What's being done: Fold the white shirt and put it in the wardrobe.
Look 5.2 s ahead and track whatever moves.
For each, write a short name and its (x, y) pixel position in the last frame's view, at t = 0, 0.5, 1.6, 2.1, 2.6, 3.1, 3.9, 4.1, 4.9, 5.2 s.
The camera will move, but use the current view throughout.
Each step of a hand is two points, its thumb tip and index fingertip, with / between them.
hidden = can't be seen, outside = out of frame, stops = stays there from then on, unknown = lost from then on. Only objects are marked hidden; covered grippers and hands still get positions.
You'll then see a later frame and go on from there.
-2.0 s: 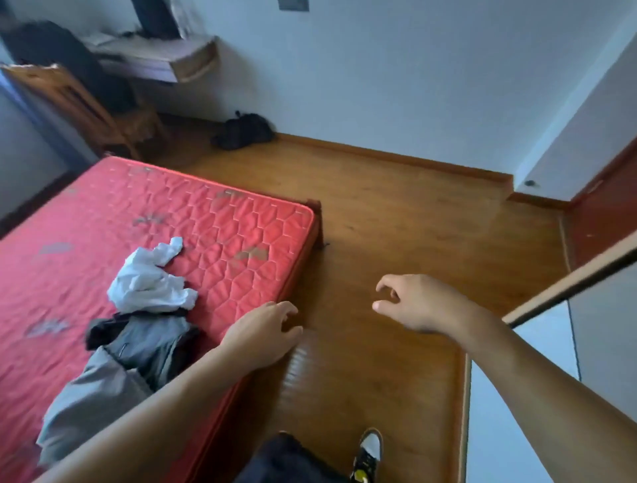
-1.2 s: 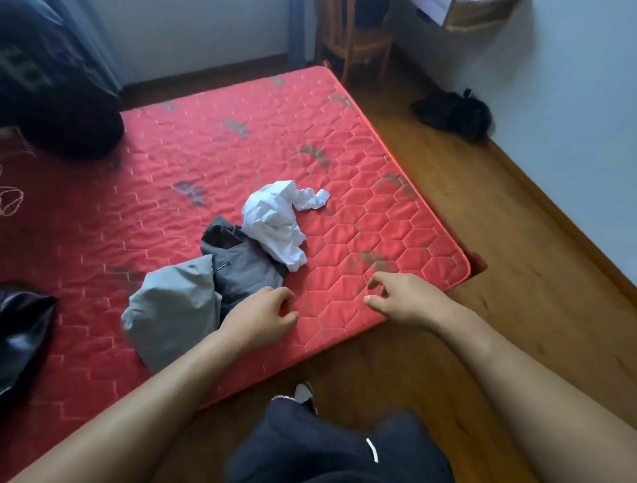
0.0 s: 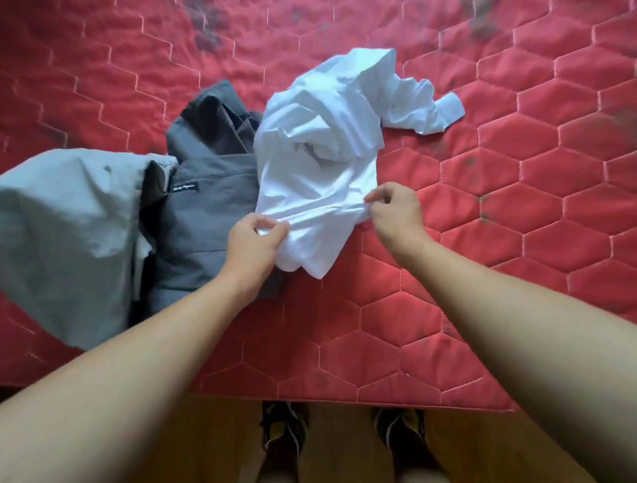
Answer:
white button-up shirt: (323, 149) (468, 252) hidden hidden hidden hidden hidden hidden hidden hidden
left hand: (284, 226)/(283, 229) (426, 284)/(456, 118) unknown
right hand: (375, 211)/(362, 200) (595, 9)/outside unknown

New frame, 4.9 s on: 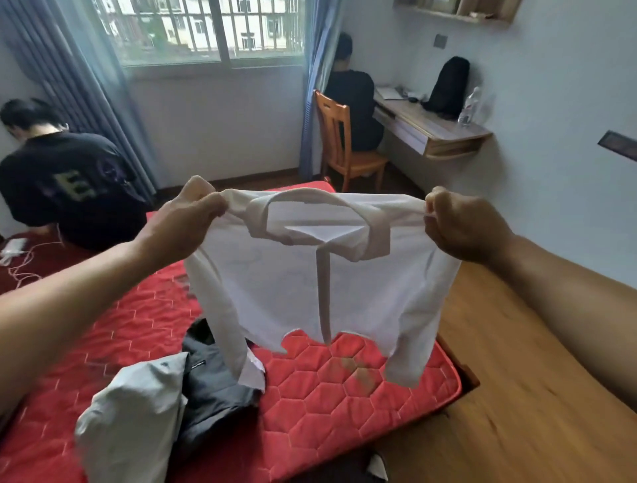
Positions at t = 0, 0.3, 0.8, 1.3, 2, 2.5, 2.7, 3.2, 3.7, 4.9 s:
white button-up shirt: (322, 284) (320, 294) (343, 293) (368, 289) (336, 298) (337, 322) (337, 322) (336, 319) (342, 324) (345, 333)
left hand: (216, 214)/(221, 217) (222, 213)/(235, 208) (253, 235)/(269, 207) (289, 257)/(302, 239) (302, 277)/(298, 260) (317, 332)/(305, 321) (315, 339)/(304, 326) (304, 400)/(303, 389) (294, 407)/(298, 406) (326, 305)/(317, 295)
right hand: (428, 210)/(435, 206) (435, 221)/(406, 211) (431, 213)/(413, 191) (422, 236)/(409, 198) (353, 268)/(343, 255) (354, 321)/(355, 304) (360, 320)/(361, 305) (411, 352)/(411, 358) (426, 367)/(428, 374) (382, 285)/(388, 277)

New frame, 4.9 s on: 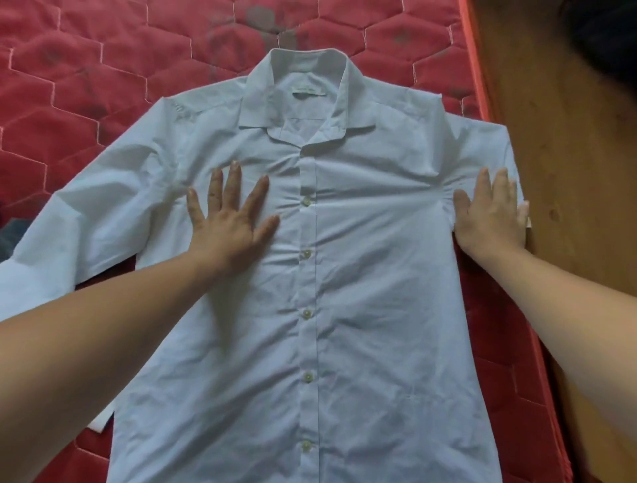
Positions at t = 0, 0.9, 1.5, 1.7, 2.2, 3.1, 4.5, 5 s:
white button-up shirt: (308, 299) (302, 292) (297, 291) (297, 288) (324, 300) (310, 299) stops
left hand: (276, 214)/(262, 177) (274, 203)/(263, 172) (436, 333)/(462, 286) (435, 329)/(463, 285) (392, 206)/(400, 210) (337, 273)/(351, 288) (327, 410)/(346, 348) (340, 405)/(354, 360)
right hand: (461, 190)/(488, 169) (520, 189)/(526, 196) (516, 235)/(513, 221) (517, 227)/(504, 234) (473, 243)/(459, 237) (446, 366)/(428, 371) outside/(396, 444) outside

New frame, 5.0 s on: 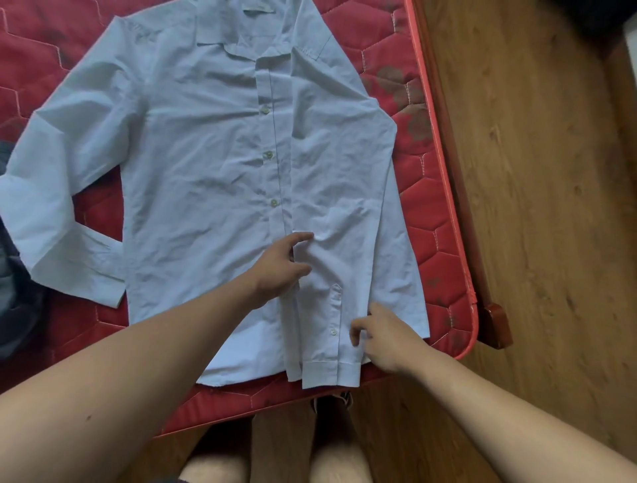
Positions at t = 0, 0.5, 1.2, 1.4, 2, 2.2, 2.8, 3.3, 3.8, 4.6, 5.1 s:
white button-up shirt: (273, 194) (277, 192) (276, 184) (275, 185) (275, 186) (277, 185) (277, 188) (271, 192) (234, 191) (257, 190) (271, 190)
left hand: (305, 267)/(314, 236) (305, 130)/(304, 104) (333, 49)/(336, 20) (336, 48)/(341, 21) (328, 83)/(337, 58) (323, 99)/(328, 74) (305, 234)/(299, 199) (60, 267)/(12, 254) (113, 274)/(111, 248) (202, 293)/(197, 283) (138, 204)/(126, 189)
right hand: (366, 335)/(355, 343) (374, 140)/(374, 125) (389, 114)/(388, 102) (399, 101)/(401, 109) (381, 52)/(379, 58) (371, 64)/(377, 36) (318, 190)/(326, 155) (132, 245)/(131, 230) (157, 224)/(145, 215) (206, 215)/(219, 217) (254, 279)/(245, 272)

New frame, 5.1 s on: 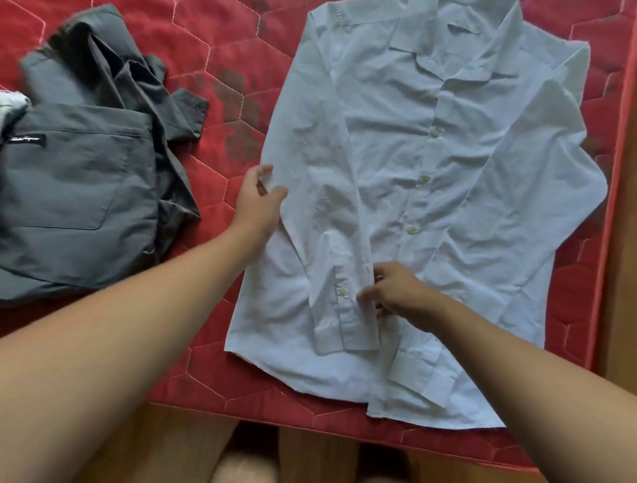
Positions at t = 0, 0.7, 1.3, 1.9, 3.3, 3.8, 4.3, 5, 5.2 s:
white button-up shirt: (413, 221) (414, 219) (406, 217) (407, 218) (407, 221) (449, 125) (440, 96) (413, 202) (415, 197)
left hand: (283, 190)/(275, 171) (297, 107)/(290, 90) (272, 115)/(278, 105) (325, 150)/(315, 108) (320, 344)/(336, 340) outside (333, 185)/(343, 153) (318, 278)/(318, 264) (331, 269)/(325, 263)
right hand: (363, 303)/(355, 292) (356, 124)/(362, 111) (367, 63)/(350, 36) (365, 97)/(377, 67) (443, 368)/(428, 358) (591, 29)/outside (489, 218)/(499, 193) (460, 312)/(475, 297) (461, 299)/(468, 294)

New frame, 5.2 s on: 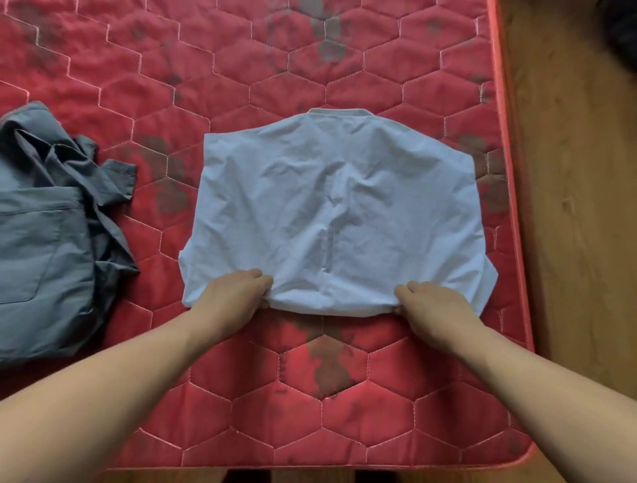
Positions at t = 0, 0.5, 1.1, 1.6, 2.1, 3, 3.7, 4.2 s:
white button-up shirt: (336, 217) (335, 237) (335, 237) (335, 237) (335, 237) (403, 235) (408, 243) (409, 241)
left hand: (268, 298)/(259, 293) (315, 276)/(315, 239) (271, 267)/(264, 230) (296, 216)/(288, 181) (234, 251)/(216, 218) (461, 267)/(458, 225) (389, 314)/(391, 271) (349, 322)/(345, 308)
right hand: (397, 303)/(403, 298) (342, 289)/(345, 247) (387, 259)/(404, 220) (360, 213)/(371, 174) (403, 248)/(421, 213) (458, 205)/(422, 228) (429, 251)/(432, 213) (396, 199)/(357, 170)

